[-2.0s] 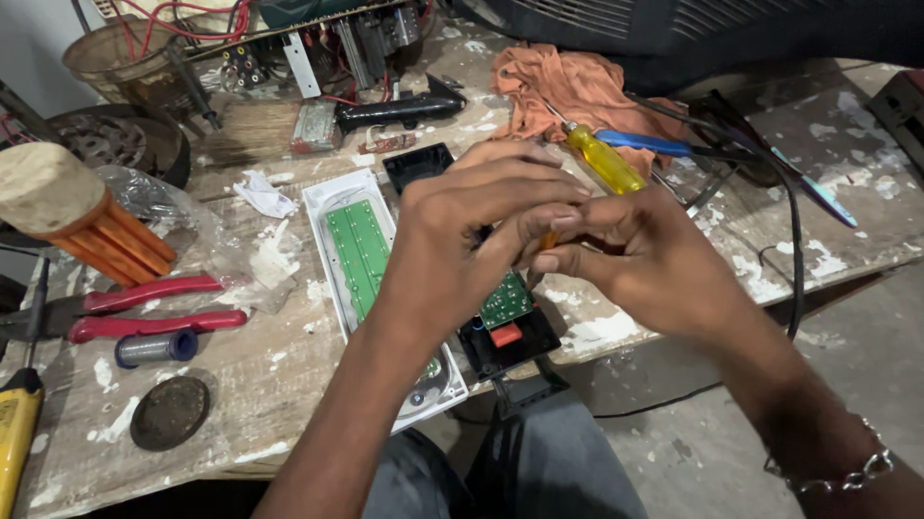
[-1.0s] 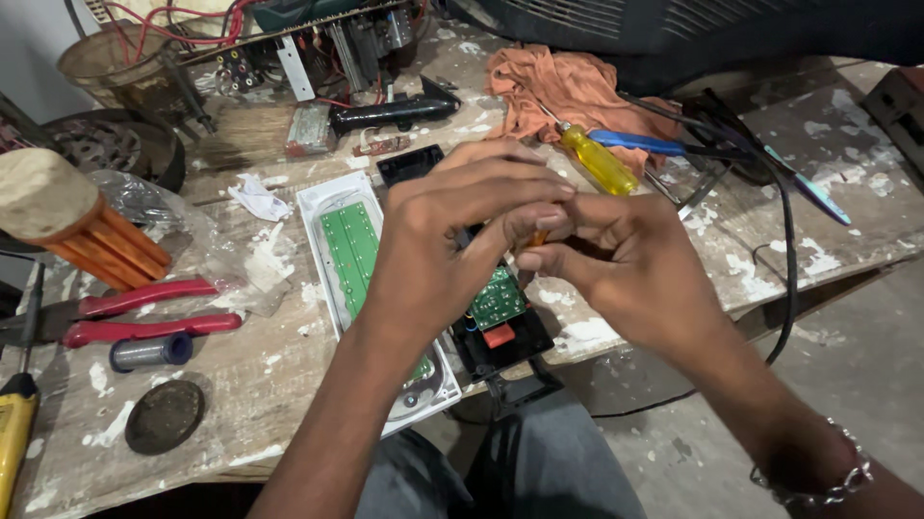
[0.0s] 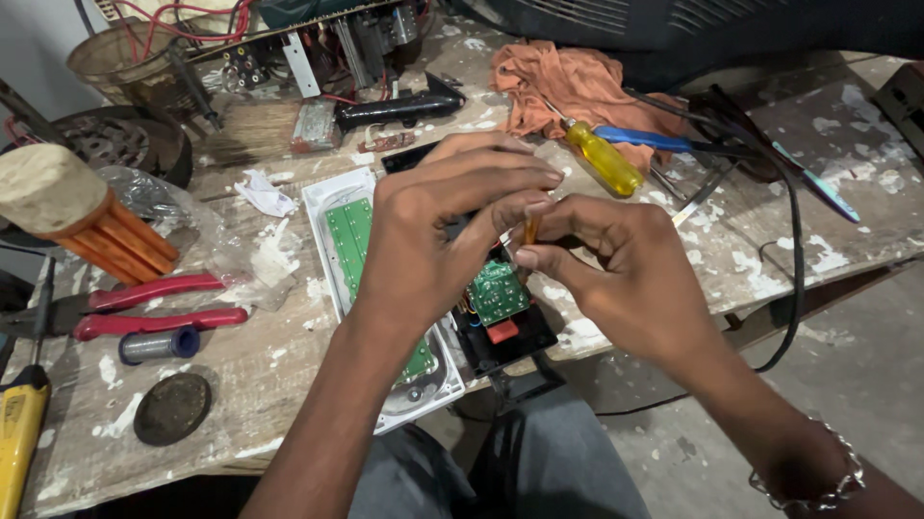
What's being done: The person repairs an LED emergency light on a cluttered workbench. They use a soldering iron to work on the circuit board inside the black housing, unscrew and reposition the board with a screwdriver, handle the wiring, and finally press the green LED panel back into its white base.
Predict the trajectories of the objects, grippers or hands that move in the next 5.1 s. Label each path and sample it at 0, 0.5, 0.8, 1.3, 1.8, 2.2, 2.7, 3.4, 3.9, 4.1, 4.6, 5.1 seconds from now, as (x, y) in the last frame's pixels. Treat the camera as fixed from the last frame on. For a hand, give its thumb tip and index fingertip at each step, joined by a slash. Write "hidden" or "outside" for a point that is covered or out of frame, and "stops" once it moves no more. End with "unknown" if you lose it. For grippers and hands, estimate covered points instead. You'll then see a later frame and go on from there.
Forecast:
small orange precision screwdriver: (530, 231) (531, 229) (537, 229) (538, 232) (531, 239) (515, 236) (481, 217) (505, 239) (506, 236) (521, 235) (520, 205) (504, 197)
left hand: (525, 204)/(544, 175) (530, 201)/(545, 172) (541, 204)/(553, 172) (541, 207)/(556, 178) (533, 213)/(546, 179) (507, 214)/(514, 167) (463, 185)/(460, 141) (492, 207)/(493, 173) (487, 206)/(491, 174) (502, 202)/(507, 170) (479, 219)/(472, 173) (429, 273)/(434, 249)
right hand: (520, 258)/(524, 238) (532, 251)/(524, 227) (521, 254)/(526, 227) (527, 253)/(536, 233) (528, 307)/(530, 284) (528, 303)/(529, 284) (557, 277)/(551, 259) (634, 271)/(632, 260) (623, 258)/(624, 244) (567, 276)/(563, 241) (532, 255)/(525, 233) (493, 241)/(489, 227)

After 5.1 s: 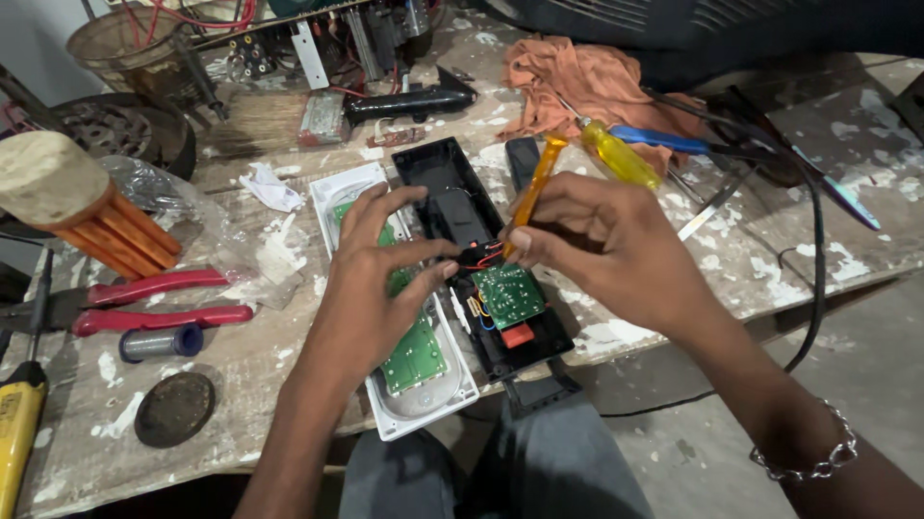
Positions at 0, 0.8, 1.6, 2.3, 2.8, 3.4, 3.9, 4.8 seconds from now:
small orange precision screwdriver: (531, 196) (492, 204) (490, 204) (478, 219) (470, 219) (480, 216) (473, 220) (471, 218)
left hand: (448, 274)/(453, 248) (434, 263)/(442, 234) (431, 258)/(436, 230) (491, 166)/(498, 138) (482, 176)/(495, 158) (490, 185)/(511, 164) (479, 181)/(495, 163) (467, 180)/(490, 159)
right hand: (519, 243)/(514, 228) (484, 251)/(482, 225) (483, 251)/(481, 227) (478, 258)/(485, 230) (462, 242)/(461, 204) (480, 234)/(471, 224) (467, 230)/(458, 203) (472, 228)/(464, 206)

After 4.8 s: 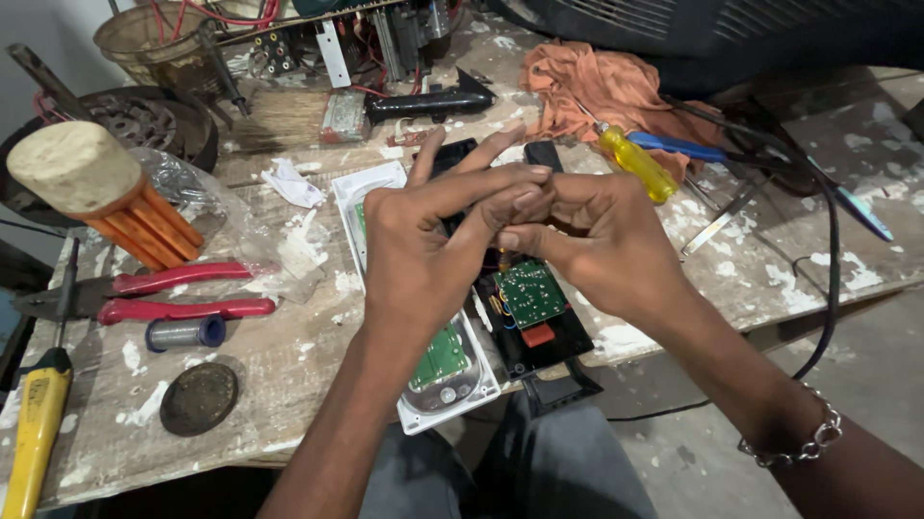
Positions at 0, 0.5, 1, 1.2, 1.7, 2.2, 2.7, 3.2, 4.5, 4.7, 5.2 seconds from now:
left hand: (510, 192)/(533, 172) (507, 195)/(535, 174) (512, 190)/(536, 171) (520, 199)/(544, 178) (526, 199)/(551, 176) (535, 196)/(552, 175) (522, 192)/(539, 164) (517, 195)/(529, 169) (520, 189)/(533, 163) (531, 202)/(544, 177) (536, 196)/(545, 168)
right hand: (508, 237)/(500, 215) (499, 249)/(494, 226) (500, 247)/(500, 225) (511, 248)/(495, 223) (511, 252)/(498, 226) (513, 252)/(503, 229) (506, 243)/(493, 217) (499, 245)/(492, 225) (493, 252)/(494, 230) (507, 253)/(497, 237) (512, 245)/(513, 242)

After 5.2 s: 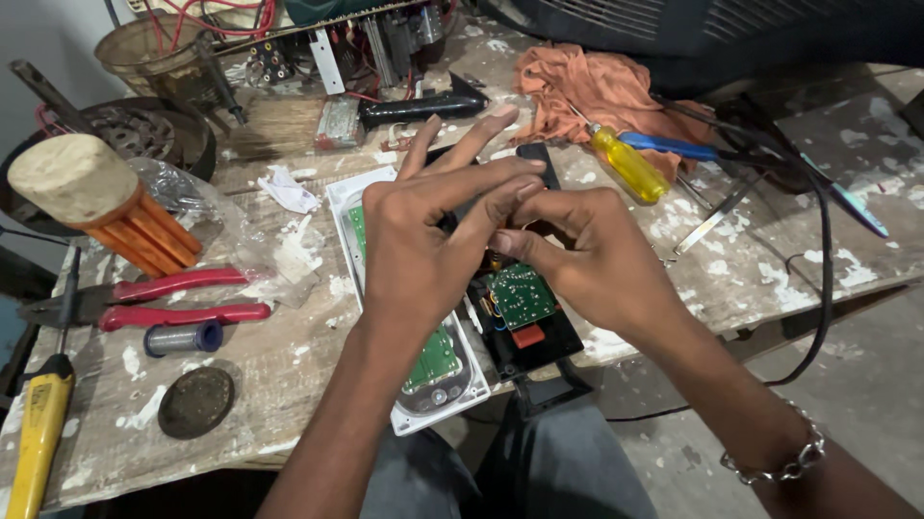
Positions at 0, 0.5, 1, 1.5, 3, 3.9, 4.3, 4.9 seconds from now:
small orange precision screwdriver: (504, 228) (498, 227) (484, 226) (452, 218) (490, 275) hidden hidden (435, 257)
left hand: (519, 191)/(528, 162) (513, 189)/(522, 160) (487, 170)/(494, 147) (426, 149)/(435, 127) (501, 185)/(503, 193) (501, 324)/(475, 272) (496, 363)/(481, 274) (484, 354)/(479, 272)
right hand: (500, 242)/(501, 239) (499, 250)/(484, 219) (490, 297)/(500, 257) (498, 290)/(494, 271) (657, 275)/(644, 259) (549, 335)/(507, 263) (543, 334)/(501, 255) (550, 329)/(506, 259)

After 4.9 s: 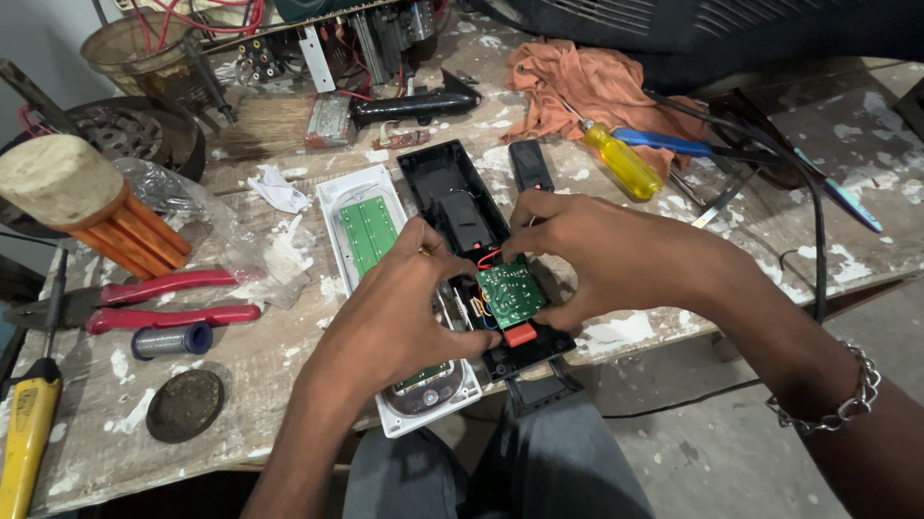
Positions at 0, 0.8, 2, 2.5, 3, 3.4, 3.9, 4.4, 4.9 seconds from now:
small orange precision screwdriver: (427, 252) hidden (430, 265) (429, 261) (436, 264) (437, 264) (440, 267) (438, 266) (417, 273)
left hand: (479, 352)/(473, 267) (507, 368)/(465, 265) (502, 358)/(468, 264) (507, 355)/(473, 264) (512, 359)/(472, 262) (520, 361)/(479, 259) (513, 358)/(480, 263) (520, 363)/(476, 262) (513, 357)/(469, 256)
right hand: (546, 325)/(501, 253) (549, 324)/(504, 257) (549, 323)/(510, 252) (549, 322)/(518, 244) (556, 319)/(534, 255) (557, 320)/(541, 272) (560, 318)/(546, 277) (551, 326)/(498, 249) (550, 327)/(495, 258)

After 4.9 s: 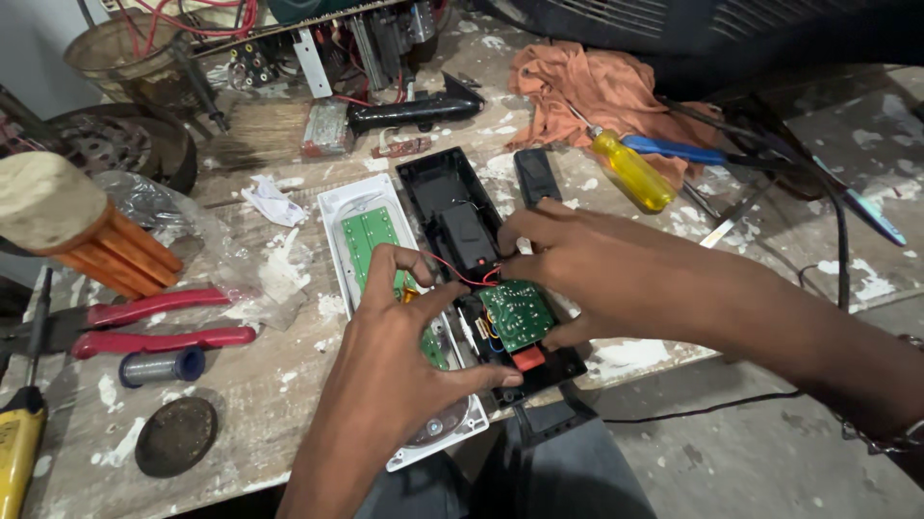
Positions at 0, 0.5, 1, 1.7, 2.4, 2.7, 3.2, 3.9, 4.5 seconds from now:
small orange precision screwdriver: (409, 294) (412, 292) (413, 296) (391, 298) (402, 300) (422, 298) hidden hidden (406, 320)
left hand: (512, 386)/(465, 274) (509, 387)/(468, 284) (510, 389)/(460, 288) (478, 367)/(451, 301) (488, 380)/(458, 300) (456, 370)/(484, 310) (444, 337)/(467, 327) (426, 334)/(474, 302) (461, 348)/(469, 315)
right hand: (550, 351)/(492, 277) (555, 344)/(507, 289) (550, 345)/(484, 275) (557, 357)/(503, 276) (561, 351)/(508, 267) stops

